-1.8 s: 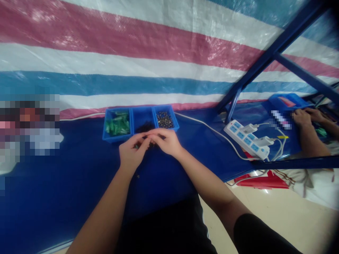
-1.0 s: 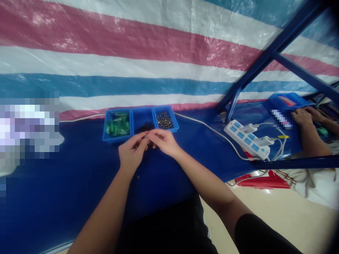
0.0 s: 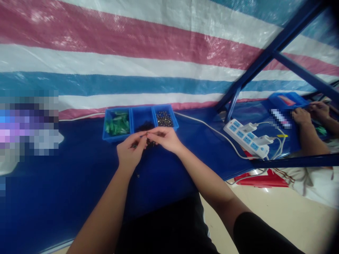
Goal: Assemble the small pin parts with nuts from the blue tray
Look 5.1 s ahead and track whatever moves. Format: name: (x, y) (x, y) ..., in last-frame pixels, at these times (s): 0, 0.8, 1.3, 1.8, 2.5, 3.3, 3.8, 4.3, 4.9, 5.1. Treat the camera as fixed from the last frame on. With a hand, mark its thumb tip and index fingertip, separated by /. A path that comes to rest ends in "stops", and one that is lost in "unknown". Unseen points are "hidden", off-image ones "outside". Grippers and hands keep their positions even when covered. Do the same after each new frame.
right hand: (147, 137)/(147, 135) (147, 137)/(146, 132) (146, 138)/(145, 133) (155, 128)/(154, 125) (160, 137)/(156, 137) (151, 134)/(149, 132) stops

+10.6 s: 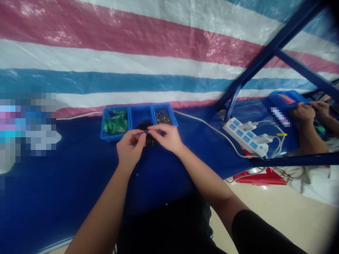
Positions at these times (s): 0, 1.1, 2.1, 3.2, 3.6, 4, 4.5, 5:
right hand: (150, 131)/(147, 129) (148, 136)/(147, 133) (151, 149)/(149, 150) (149, 134)/(147, 134) (150, 133)/(148, 131) stops

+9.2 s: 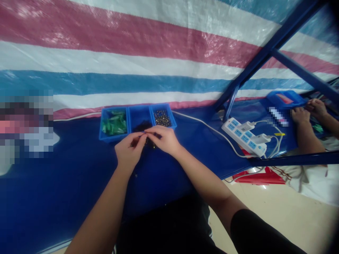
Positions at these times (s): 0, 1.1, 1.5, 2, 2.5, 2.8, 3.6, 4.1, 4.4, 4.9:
left hand: (144, 137)/(143, 134) (143, 137)/(141, 134) (143, 137)/(142, 135) (137, 134)/(135, 131) (139, 134)/(139, 131) (139, 134)/(139, 130) (144, 137)/(144, 134) stops
right hand: (148, 135)/(144, 134) (146, 136)/(145, 133) (147, 134)/(146, 132) (150, 149)/(147, 144) (154, 147)/(147, 148) (153, 146)/(146, 148) (150, 133)/(147, 129) stops

